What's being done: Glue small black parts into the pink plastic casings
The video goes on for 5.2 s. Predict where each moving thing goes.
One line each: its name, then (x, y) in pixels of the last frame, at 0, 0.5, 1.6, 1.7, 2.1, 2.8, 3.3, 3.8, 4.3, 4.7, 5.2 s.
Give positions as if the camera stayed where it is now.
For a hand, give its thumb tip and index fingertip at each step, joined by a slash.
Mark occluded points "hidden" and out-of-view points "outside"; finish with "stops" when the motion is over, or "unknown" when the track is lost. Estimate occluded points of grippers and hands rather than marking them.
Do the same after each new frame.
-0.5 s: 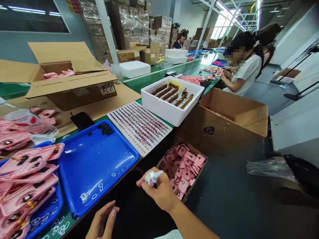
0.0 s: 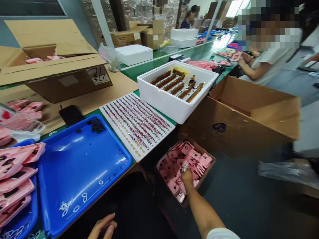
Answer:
white glue tube: (185, 169) (196, 173) outside outside outside outside outside outside outside outside (87, 132)
pink plastic casing: hidden (183, 168) hidden hidden hidden hidden hidden hidden outside outside outside
right hand: (180, 168)/(183, 167) (185, 169)/(187, 172) outside outside outside outside outside outside outside outside (81, 136)/(88, 133)

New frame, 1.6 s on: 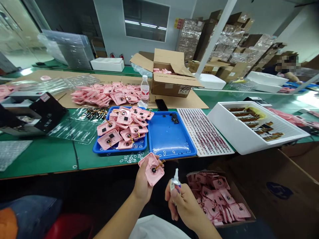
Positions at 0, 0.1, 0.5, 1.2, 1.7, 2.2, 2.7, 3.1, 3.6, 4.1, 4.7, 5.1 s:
white glue tube: (175, 184) (172, 186) (163, 189) (157, 181) (157, 181) (158, 179) (158, 171) (160, 153) (173, 116) (163, 121) (150, 154) (161, 146)
pink plastic casing: (152, 169) (151, 169) (150, 169) (148, 170) (148, 169) (149, 168) (151, 166) (153, 158) (149, 152) (141, 151) (141, 161) (123, 152)
left hand: (149, 155)/(157, 157) (145, 154)/(157, 156) (135, 155)/(158, 156) (133, 154)/(158, 159) (133, 155)/(159, 158) (136, 152)/(159, 157) (138, 153)/(159, 153) (145, 147)/(158, 146) (144, 145)/(153, 143) (135, 143)/(146, 141) (139, 148)/(150, 150) (126, 144)/(127, 151)
right hand: (169, 185)/(167, 199) (164, 190)/(162, 201) (162, 185)/(166, 199) (157, 177)/(159, 190) (157, 176)/(159, 189) (158, 175)/(159, 188) (158, 170)/(164, 184) (159, 153)/(167, 163) (169, 116)/(172, 117) (154, 125)/(159, 124) (143, 157)/(142, 155) (151, 148)/(154, 147)

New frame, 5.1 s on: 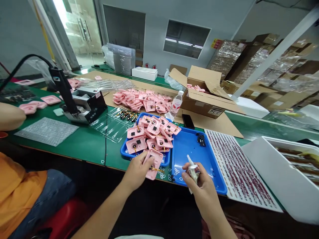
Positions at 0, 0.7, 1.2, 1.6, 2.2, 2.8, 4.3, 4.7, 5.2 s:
white glue tube: (193, 172) (185, 184) (185, 187) (185, 184) (191, 182) (204, 203) (227, 232) outside outside
pink plastic casing: (153, 164) (150, 142) (149, 146) stops
left hand: (154, 156)/(153, 163) (150, 134)/(145, 127) (144, 132)/(145, 132) (163, 172)/(159, 175) (188, 198)/(186, 212) (197, 219)/outside (226, 225)/(222, 238) (223, 228)/(216, 218) unknown
right hand: (182, 170)/(183, 169) (186, 178)/(181, 175) (187, 178)/(180, 176) (189, 176)/(182, 173) (189, 202)/(185, 211) (206, 218)/outside (234, 237)/outside (240, 236)/(229, 230) (232, 238)/outside

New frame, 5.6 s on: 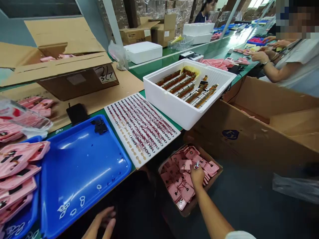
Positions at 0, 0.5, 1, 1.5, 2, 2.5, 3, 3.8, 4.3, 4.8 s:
white glue tube: (197, 165) outside outside outside outside outside outside (101, 130) (105, 138) (98, 141)
right hand: (188, 164)/(191, 164) outside outside outside outside outside outside (98, 135)/(103, 131) (105, 145)/(109, 140) (97, 149)/(102, 144)

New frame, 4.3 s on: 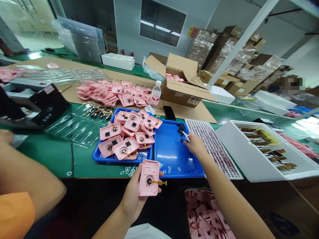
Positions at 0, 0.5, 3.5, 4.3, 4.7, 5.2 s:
white glue tube: (186, 137) (182, 136) (231, 211) (172, 196) stops
pink plastic casing: (149, 178) (148, 181) hidden (116, 136) stops
pink plastic casing: hidden hidden (202, 200) (163, 193) stops
left hand: (146, 164)/(157, 165) (143, 167)/(155, 168) (193, 192)/(185, 171) (155, 165)/(177, 178) stops
right hand: (184, 141)/(186, 140) (179, 140)/(182, 138) (215, 199)/(220, 209) (168, 196)/(171, 203) (165, 194)/(168, 201) (165, 193)/(166, 197)

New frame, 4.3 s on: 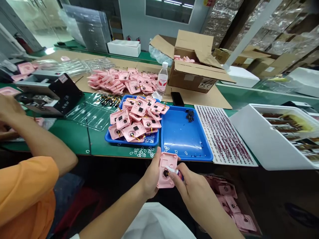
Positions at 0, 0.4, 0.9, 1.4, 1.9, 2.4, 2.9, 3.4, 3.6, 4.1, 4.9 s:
white glue tube: (175, 173) (175, 172) (176, 172) (176, 171) (175, 171) (176, 171) (179, 170) (185, 159) (182, 158) (201, 126) (188, 129)
pink plastic casing: (167, 170) (165, 170) (166, 170) (165, 170) (166, 169) (166, 169) (166, 169) (167, 160) (168, 159) (166, 155) (161, 153)
left hand: (159, 145)/(181, 159) (158, 145)/(180, 158) (158, 144)/(180, 158) (158, 143)/(180, 156) (159, 143)/(179, 157) (156, 147)/(179, 156) (156, 146)/(179, 154) (160, 143)/(177, 147) (160, 142)/(177, 145) (162, 142)/(174, 145) (155, 141)/(168, 142)
right hand: (171, 171)/(174, 179) (168, 170)/(171, 177) (169, 170)/(170, 173) (168, 170)/(171, 175) (168, 169)/(170, 173) (169, 168)/(170, 173) (172, 168)/(174, 173) (174, 158)/(177, 162) (174, 157)/(177, 160) (191, 126)/(195, 131) (180, 131)/(182, 129)

